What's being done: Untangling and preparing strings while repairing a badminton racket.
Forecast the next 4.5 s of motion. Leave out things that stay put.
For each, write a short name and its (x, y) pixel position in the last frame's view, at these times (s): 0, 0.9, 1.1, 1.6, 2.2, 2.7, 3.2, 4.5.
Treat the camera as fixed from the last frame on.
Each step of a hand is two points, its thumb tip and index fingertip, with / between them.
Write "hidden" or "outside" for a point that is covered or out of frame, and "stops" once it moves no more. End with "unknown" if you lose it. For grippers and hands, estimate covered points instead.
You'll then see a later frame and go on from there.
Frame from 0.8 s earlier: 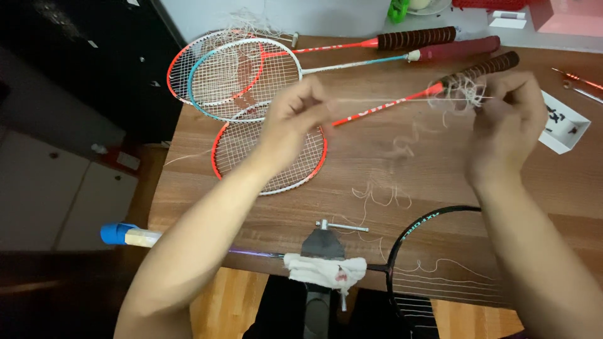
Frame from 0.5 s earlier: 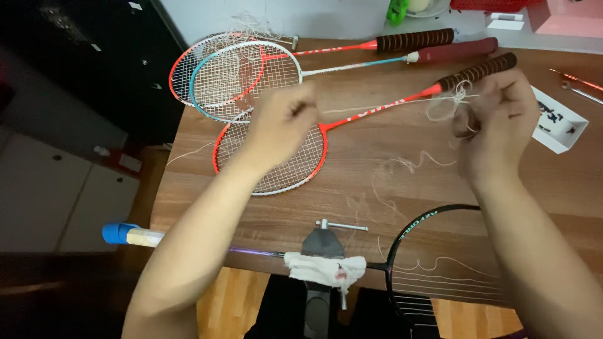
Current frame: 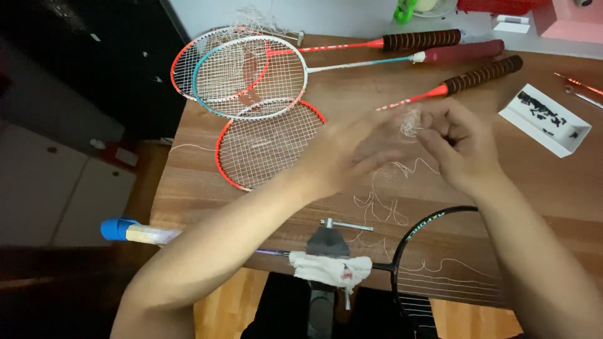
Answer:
tangled white racket string: (410, 125) (402, 146) (403, 150) (406, 155) (393, 153) (395, 169) (399, 175) (383, 176)
left hand: (398, 157)/(400, 114) (384, 138)/(382, 148) (391, 147)/(390, 152) (396, 154)/(393, 153) (386, 139)/(383, 144) (393, 153)/(391, 149) (396, 157)/(394, 160) (384, 160)/(379, 165)
right hand: (422, 131)/(425, 131) (421, 146)/(422, 150) (420, 145)/(420, 148) (422, 148)/(418, 143) (413, 143)/(413, 141) (404, 149)/(410, 156) (406, 147)/(416, 156) (400, 149)/(404, 153)

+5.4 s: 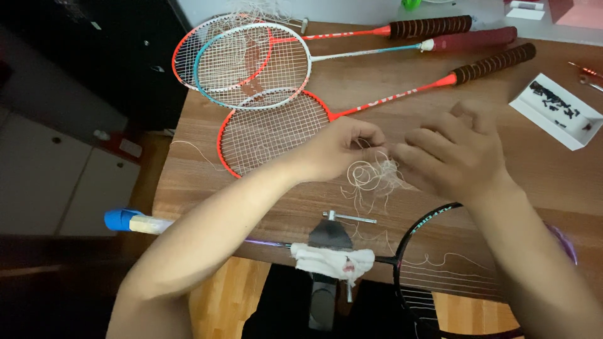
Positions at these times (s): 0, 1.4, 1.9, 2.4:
tangled white racket string: (379, 174) (387, 174) (387, 167) (390, 161)
right hand: (399, 147)/(399, 150) (401, 143)/(408, 145) (403, 148)/(405, 147) (414, 137)/(417, 127)

